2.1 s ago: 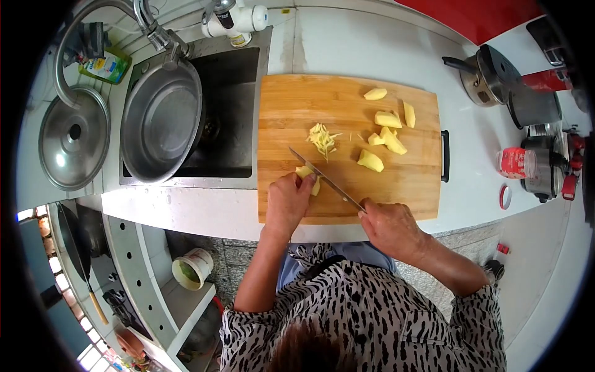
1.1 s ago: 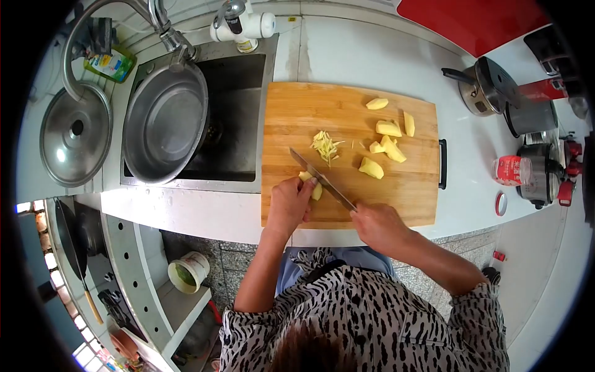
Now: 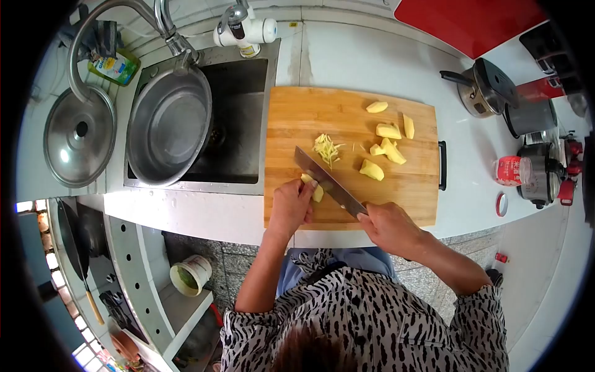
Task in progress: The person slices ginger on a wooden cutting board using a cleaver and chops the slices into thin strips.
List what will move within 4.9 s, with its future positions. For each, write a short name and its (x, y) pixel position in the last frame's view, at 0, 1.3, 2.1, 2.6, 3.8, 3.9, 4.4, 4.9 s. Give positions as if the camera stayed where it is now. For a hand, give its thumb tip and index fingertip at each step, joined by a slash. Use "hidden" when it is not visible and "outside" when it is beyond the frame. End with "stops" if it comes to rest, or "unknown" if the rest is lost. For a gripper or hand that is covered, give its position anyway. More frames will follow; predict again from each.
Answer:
steel cleaver with black handle: (333, 187) (334, 190) (326, 188) (331, 189) (318, 184) (321, 185) (326, 187) (329, 192)
left hand: (314, 179)/(310, 196) (314, 185)/(309, 198) (313, 182)/(309, 197) (312, 182)/(308, 197) (316, 190)/(307, 202) (316, 192)/(305, 204) (312, 187)/(306, 202) (310, 188)/(306, 201)
right hand: (358, 213)/(369, 217) (363, 217)/(373, 220) (351, 217)/(362, 221) (355, 216)/(367, 220) (341, 210)/(351, 214) (344, 210)/(353, 214) (352, 215)/(362, 217) (356, 218)/(368, 222)

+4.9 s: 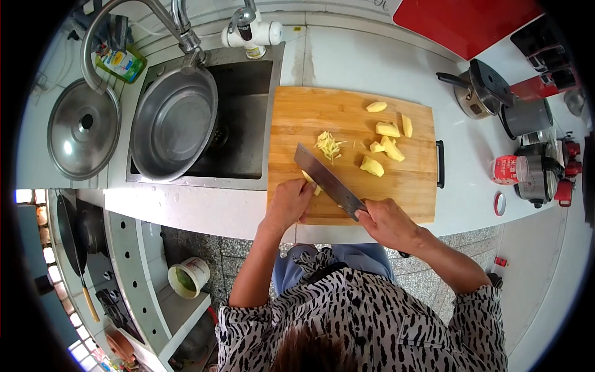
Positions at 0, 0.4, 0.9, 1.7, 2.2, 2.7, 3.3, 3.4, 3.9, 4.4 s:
steel cleaver with black handle: (331, 185) (317, 178) (324, 181) (318, 180) (319, 183) (322, 187) (309, 179) (318, 178) (315, 182) (316, 177)
right hand: (357, 210)/(369, 214) (340, 205)/(351, 208) (348, 210)/(354, 207) (343, 207)/(353, 208) (344, 209)/(355, 212) (351, 211)/(361, 211) (334, 203)/(343, 203) (342, 202)/(352, 204) (338, 206)/(348, 207) (339, 200)/(350, 201)

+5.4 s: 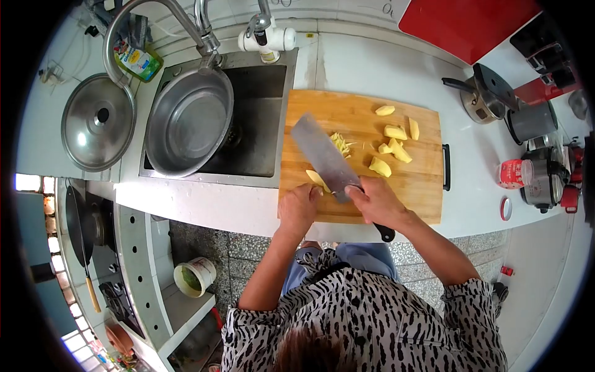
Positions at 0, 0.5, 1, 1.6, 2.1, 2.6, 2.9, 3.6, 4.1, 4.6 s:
steel cleaver with black handle: (328, 162) (335, 163) (350, 159) (383, 170) (393, 173) (393, 172) (390, 172) (380, 174) (377, 176) (359, 182)
peeled ginger piece: (316, 179) (317, 180) (319, 182) (330, 177) (342, 180) (337, 181) (335, 178) (332, 179) (326, 176) (331, 177)
left hand: (315, 185)/(310, 194) (299, 163)/(315, 166) (301, 165)/(319, 168) (318, 179)/(321, 167) (329, 176)/(333, 171) (323, 180)/(329, 177) (319, 184)/(327, 175) (316, 190)/(323, 178) (314, 190)/(311, 179) (336, 175)/(320, 169)
right hand: (348, 187)/(354, 192) (353, 186)/(360, 199) (365, 183)/(368, 193) (395, 200)/(396, 210) (403, 204)/(404, 213) (403, 204)/(403, 213) (401, 203)/(402, 213) (392, 207)/(393, 214) (390, 207)/(395, 215) (380, 207)/(388, 211)

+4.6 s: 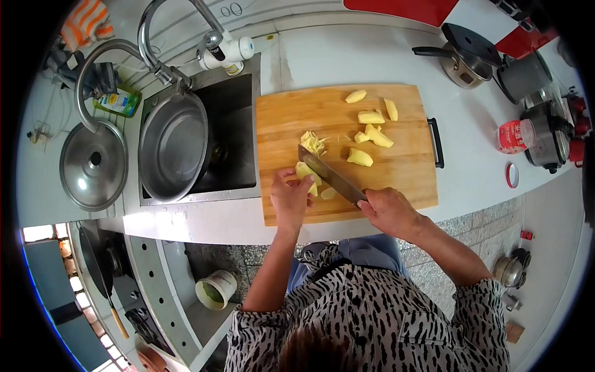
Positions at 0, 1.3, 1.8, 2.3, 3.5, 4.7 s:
steel cleaver with black handle: (335, 179) (330, 178) (330, 172) (336, 176) (353, 175) (348, 173)
left hand: (312, 175)/(297, 171) (304, 177)/(299, 175) (307, 177)/(299, 187) (309, 176)/(303, 188) (307, 175)/(301, 187) (294, 155)/(288, 158)
right hand: (361, 201)/(372, 203) (358, 198)/(369, 200) (359, 194)/(370, 195) (364, 197)/(375, 199) (383, 196)/(394, 199) (378, 194)/(390, 197)

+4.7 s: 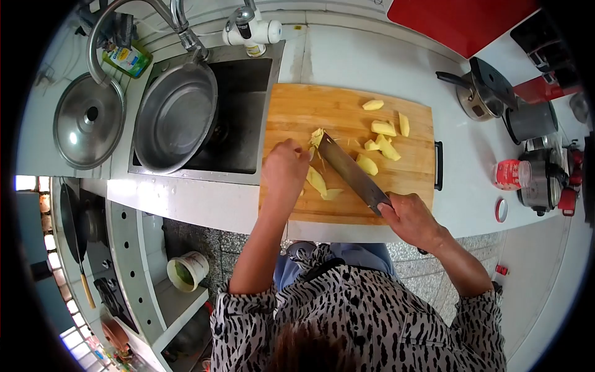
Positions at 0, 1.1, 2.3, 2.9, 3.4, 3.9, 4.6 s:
steel cleaver with black handle: (356, 178) (357, 171) (336, 179) stops
left hand: (304, 149)/(297, 151) (294, 147)/(290, 146) (313, 174)/(312, 183) (312, 170)/(309, 186) (313, 168)/(311, 184) (318, 169)/(315, 185) (319, 170)/(314, 186)
right hand: (382, 204)/(392, 209) (381, 198)/(391, 202) (362, 203)/(374, 207) (364, 202)/(378, 203) (366, 200)/(377, 202) stops

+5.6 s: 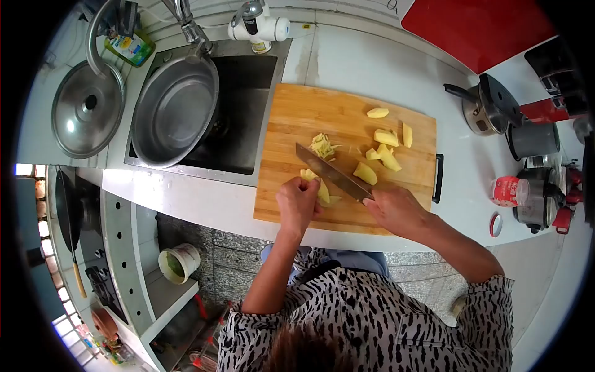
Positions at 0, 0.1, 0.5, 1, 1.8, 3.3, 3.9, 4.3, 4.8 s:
steel cleaver with black handle: (337, 177) (338, 182) (333, 175) (329, 175) (341, 184) (335, 186) (334, 186) (330, 182) (320, 179)
right hand: (365, 200)/(376, 204) (370, 202)/(381, 204) (360, 200)/(371, 200) (358, 199)/(369, 201) (376, 202)/(388, 204) (370, 205)/(383, 207) (368, 203)/(381, 205) (362, 202)/(376, 204) (352, 198)/(367, 201)

